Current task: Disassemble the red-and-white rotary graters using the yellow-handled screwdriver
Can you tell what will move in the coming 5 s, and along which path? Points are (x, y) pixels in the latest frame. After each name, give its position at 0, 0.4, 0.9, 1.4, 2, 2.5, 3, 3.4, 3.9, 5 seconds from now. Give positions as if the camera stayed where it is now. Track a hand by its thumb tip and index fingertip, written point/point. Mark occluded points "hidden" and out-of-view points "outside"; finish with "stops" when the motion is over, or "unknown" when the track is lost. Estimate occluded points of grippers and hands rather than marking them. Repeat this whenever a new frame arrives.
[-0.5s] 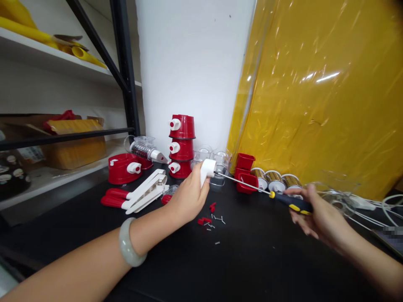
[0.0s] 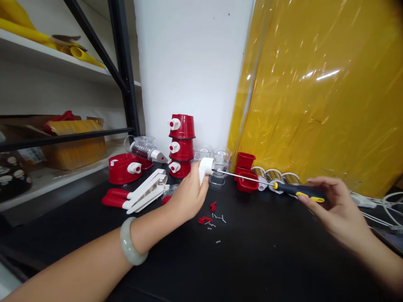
left hand: (207, 177)/(205, 165) (209, 180)/(206, 168) (209, 178)/(206, 165) (207, 177)/(206, 166) (211, 182)/(209, 170) (210, 180)/(207, 169) (210, 181)/(207, 171) (211, 183)/(208, 173) (211, 182)/(208, 173) (210, 180)/(207, 170)
right hand: (298, 195)/(307, 184) (307, 184)/(293, 187) (312, 189)/(318, 172) (307, 189)/(306, 180) (315, 182)/(306, 186) (320, 180)/(301, 181) (316, 190)/(321, 170) (314, 189)/(325, 170) (311, 182)/(299, 179) (308, 182)/(297, 182)

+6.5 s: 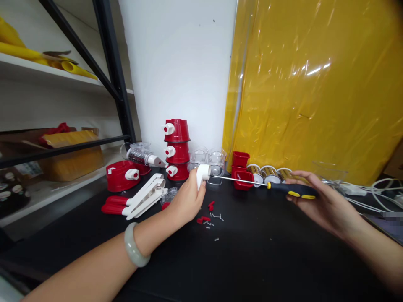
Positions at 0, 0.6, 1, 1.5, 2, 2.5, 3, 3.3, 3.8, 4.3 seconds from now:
right hand: (304, 178)/(292, 175) (293, 186)/(292, 173) (292, 182)/(284, 179) (302, 177)/(288, 178) (299, 177)/(288, 178) (294, 182)/(287, 180) (295, 178)/(287, 181) (298, 177)/(294, 180) stops

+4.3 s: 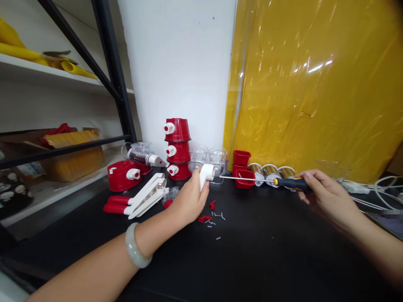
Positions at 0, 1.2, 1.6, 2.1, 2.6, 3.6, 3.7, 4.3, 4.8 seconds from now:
yellow-and-black screwdriver: (277, 181) (277, 181) (277, 180) (274, 182) (273, 183) (271, 190) (272, 195) (277, 197) (278, 195)
white grater crank handle with red grip: (205, 174) (206, 175) (206, 175) (204, 173) (203, 173) (203, 172) (205, 173) (210, 180) (213, 188)
left hand: (209, 182)/(206, 172) (209, 182)/(207, 172) (209, 182)/(206, 172) (207, 181)/(204, 171) (206, 180)/(204, 170) (207, 180)/(205, 169) (207, 181)/(205, 169) (208, 187)/(213, 173) (212, 194)/(218, 182)
right hand: (301, 174)/(297, 179) (301, 173)/(298, 179) (304, 181)/(302, 169) (304, 183)/(298, 171) (302, 182)/(296, 174) (288, 197)/(280, 183) (287, 204)/(277, 190) (289, 205)/(279, 194) (291, 203)/(281, 193)

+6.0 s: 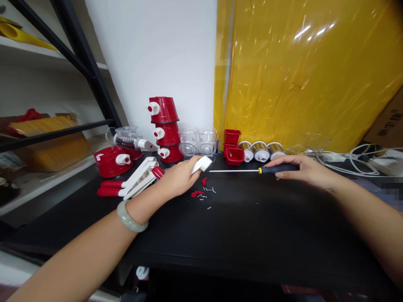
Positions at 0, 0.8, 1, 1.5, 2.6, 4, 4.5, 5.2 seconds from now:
yellow-and-black screwdriver: (261, 170) (261, 169) (261, 170) (254, 176) (252, 179) stops
white grater crank handle with red grip: (201, 165) (200, 166) (201, 166) (201, 167) (199, 163) (201, 163) (198, 165) (190, 159)
left hand: (200, 171)/(203, 161) (200, 170)/(203, 160) (203, 173)/(202, 162) (205, 174)/(201, 165) (204, 174)/(200, 161) (204, 174)/(202, 159) (202, 174)/(200, 168) (198, 164)/(194, 162)
right hand: (273, 176)/(265, 168) (274, 174)/(266, 168) (273, 175)/(265, 169) (264, 182)/(258, 177) (207, 163)/(208, 162) (210, 164)/(210, 165) (209, 167)/(210, 166) (209, 183)/(210, 185)

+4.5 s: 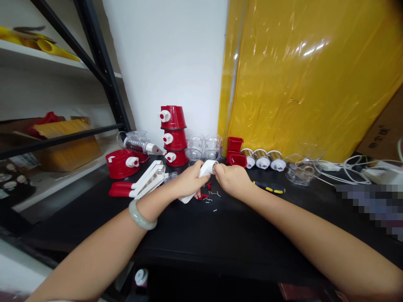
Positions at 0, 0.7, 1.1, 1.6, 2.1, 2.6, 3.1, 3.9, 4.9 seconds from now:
yellow-and-black screwdriver: (255, 184) (255, 184) (251, 182) (253, 174) (258, 164) (254, 168) stops
white grater crank handle with red grip: (206, 169) (198, 164) (197, 157) (191, 156) (192, 153) stops
left hand: (210, 178)/(207, 172) (206, 168)/(202, 166) (200, 155)/(201, 163) (183, 143)/(198, 154) (188, 150)/(196, 150) (191, 153)/(199, 156) (191, 154)/(200, 154) (191, 154)/(199, 152) (191, 154)/(195, 144)
right hand: (215, 172)/(216, 171) (214, 187)/(216, 188) (248, 182)/(248, 174) (259, 178)/(261, 178) (267, 172)/(263, 163) (264, 175)/(259, 167) stops

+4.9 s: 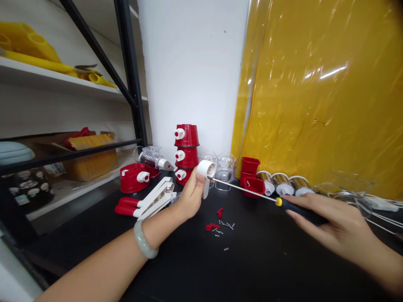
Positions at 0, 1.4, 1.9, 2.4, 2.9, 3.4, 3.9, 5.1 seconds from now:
yellow-and-black screwdriver: (280, 202) (283, 198) (295, 198) (297, 187) (297, 194) (295, 188) (301, 186) (296, 190)
white grater crank handle with red grip: (206, 174) (202, 171) (201, 181) (207, 183) (205, 186) (200, 179) (207, 182) (204, 182)
left hand: (204, 176)/(208, 163) (204, 182)/(202, 158) (206, 192)/(199, 168) (212, 194)/(206, 171) (211, 196)/(204, 172) (206, 188)/(200, 168) (211, 193)/(205, 171) (208, 192)/(201, 170)
right hand: (295, 214)/(285, 201) (295, 205)/(293, 191) (339, 178)/(318, 197) (335, 188)/(333, 176) (338, 172)/(315, 186) (352, 187)/(343, 169) (354, 198)/(365, 165) (337, 179)/(322, 186)

